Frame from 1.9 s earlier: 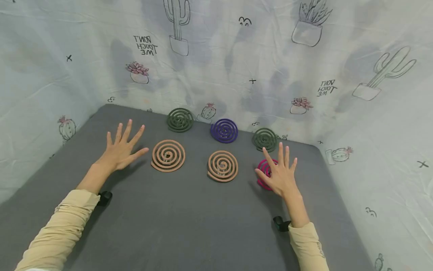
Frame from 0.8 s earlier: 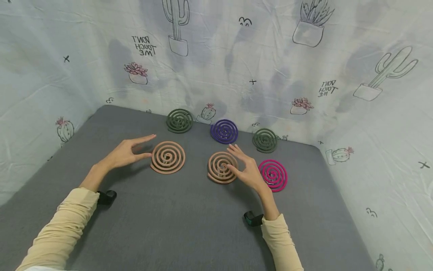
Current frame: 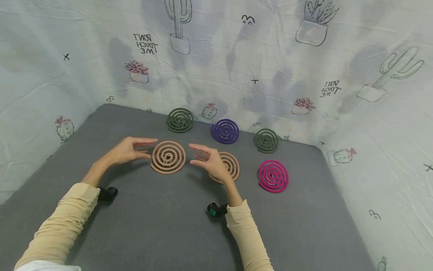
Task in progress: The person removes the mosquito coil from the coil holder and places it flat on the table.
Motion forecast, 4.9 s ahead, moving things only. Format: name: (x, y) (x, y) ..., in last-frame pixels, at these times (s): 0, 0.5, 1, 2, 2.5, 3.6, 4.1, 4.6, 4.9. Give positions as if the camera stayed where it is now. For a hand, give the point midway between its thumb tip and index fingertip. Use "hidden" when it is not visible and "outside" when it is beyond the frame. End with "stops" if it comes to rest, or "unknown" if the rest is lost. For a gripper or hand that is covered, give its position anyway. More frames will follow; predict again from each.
right hand: (188, 155) (181, 157) stops

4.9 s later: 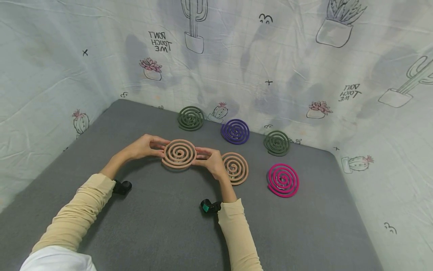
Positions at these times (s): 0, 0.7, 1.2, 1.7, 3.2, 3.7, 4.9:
tan spiral mosquito coil: (179, 154) (179, 154) (179, 155) (179, 157) (179, 161) (180, 164) (177, 170)
left hand: (164, 150) (163, 150) (163, 150) (163, 152) (162, 157) (162, 160) (160, 166)
right hand: (191, 157) (191, 156) (191, 157) (192, 159) (192, 163) (192, 166) (190, 173)

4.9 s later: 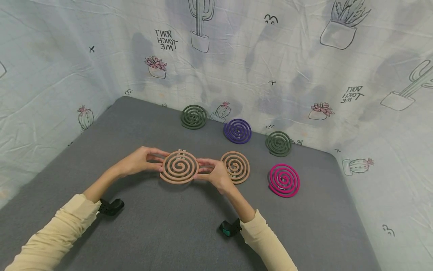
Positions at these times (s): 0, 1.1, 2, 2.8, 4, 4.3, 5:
tan spiral mosquito coil: (180, 167) (177, 174) stops
left hand: (163, 163) (161, 170) (160, 172) (161, 172) (161, 174) (161, 174) (160, 171)
right hand: (192, 170) (189, 177) stops

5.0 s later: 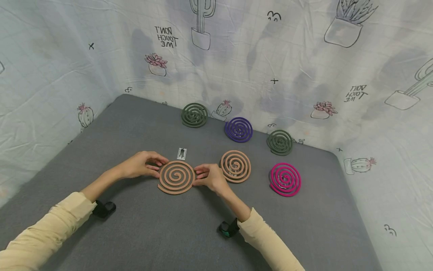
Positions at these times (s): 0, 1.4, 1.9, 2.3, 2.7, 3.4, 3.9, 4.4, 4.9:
left hand: (160, 170) (209, 162) (216, 158) (218, 159) (221, 159) (221, 161) stops
right hand: (191, 178) (237, 177) (248, 175) stops

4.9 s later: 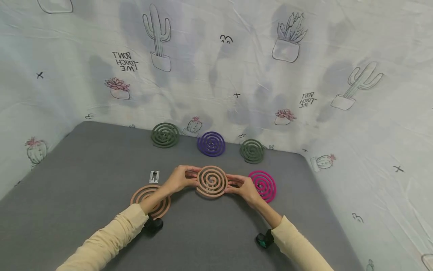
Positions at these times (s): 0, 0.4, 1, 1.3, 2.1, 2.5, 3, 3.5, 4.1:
tan spiral mosquito coil: (212, 182) (212, 182) (212, 181) (212, 181) (213, 183) (213, 185) (213, 187) (213, 189) (213, 192)
left hand: (197, 179) (198, 178) (198, 178) (198, 178) (199, 180) (199, 182) (199, 184) (199, 187) (199, 190)
right hand: (223, 184) (223, 184) (224, 183) (223, 183) (224, 186) (224, 187) (225, 189) (224, 192) (225, 195)

